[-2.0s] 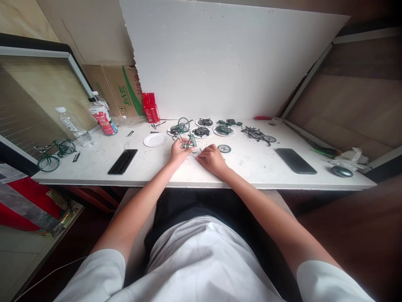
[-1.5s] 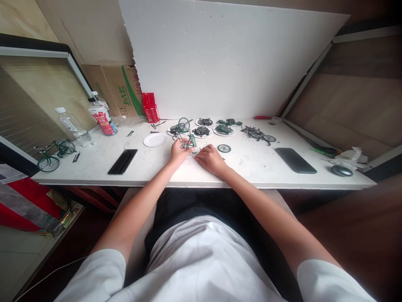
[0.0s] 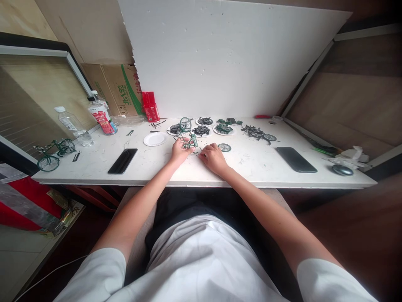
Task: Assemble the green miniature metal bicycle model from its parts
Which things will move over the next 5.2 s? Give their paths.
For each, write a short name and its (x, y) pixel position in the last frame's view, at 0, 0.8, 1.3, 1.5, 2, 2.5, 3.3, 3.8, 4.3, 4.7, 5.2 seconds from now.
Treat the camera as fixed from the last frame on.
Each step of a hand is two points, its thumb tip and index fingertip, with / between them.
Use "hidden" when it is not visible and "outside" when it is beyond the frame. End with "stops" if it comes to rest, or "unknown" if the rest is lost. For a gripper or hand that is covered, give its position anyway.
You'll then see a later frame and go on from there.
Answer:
right hand: (200, 155)/(200, 156) (201, 154)/(200, 155) (201, 154)/(199, 155) (201, 154)/(200, 155) (202, 151)/(199, 153) (204, 149)/(203, 148) (204, 150)/(203, 149) stops

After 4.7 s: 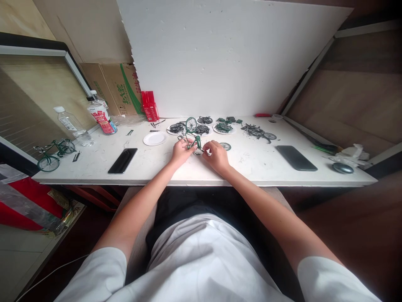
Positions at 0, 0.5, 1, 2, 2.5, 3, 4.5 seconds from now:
right hand: (207, 152)/(204, 151) (206, 152)/(203, 151) (204, 150)/(203, 149) (202, 147)/(201, 148) (205, 143)/(206, 153) (203, 147)/(206, 152) (202, 147)/(206, 155)

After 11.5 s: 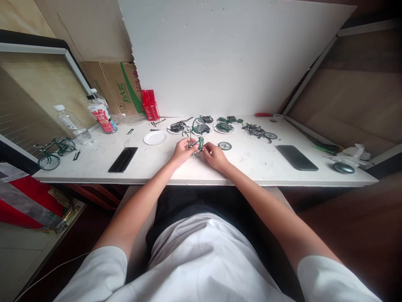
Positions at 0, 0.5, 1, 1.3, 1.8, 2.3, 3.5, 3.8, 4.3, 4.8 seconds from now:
partly assembled green miniature bicycle: (196, 137) (196, 137) (196, 137) (196, 138) (196, 137) (196, 137) (197, 136) (198, 134) (203, 131) (198, 139)
right hand: (203, 148)/(203, 151) (203, 149)/(203, 151) (203, 149)/(203, 152) (203, 150)/(203, 152) (203, 149)/(203, 152) (203, 149)/(203, 152) (201, 143)/(202, 149) (203, 141)/(205, 147) (208, 142)/(209, 146) (203, 147)/(201, 149)

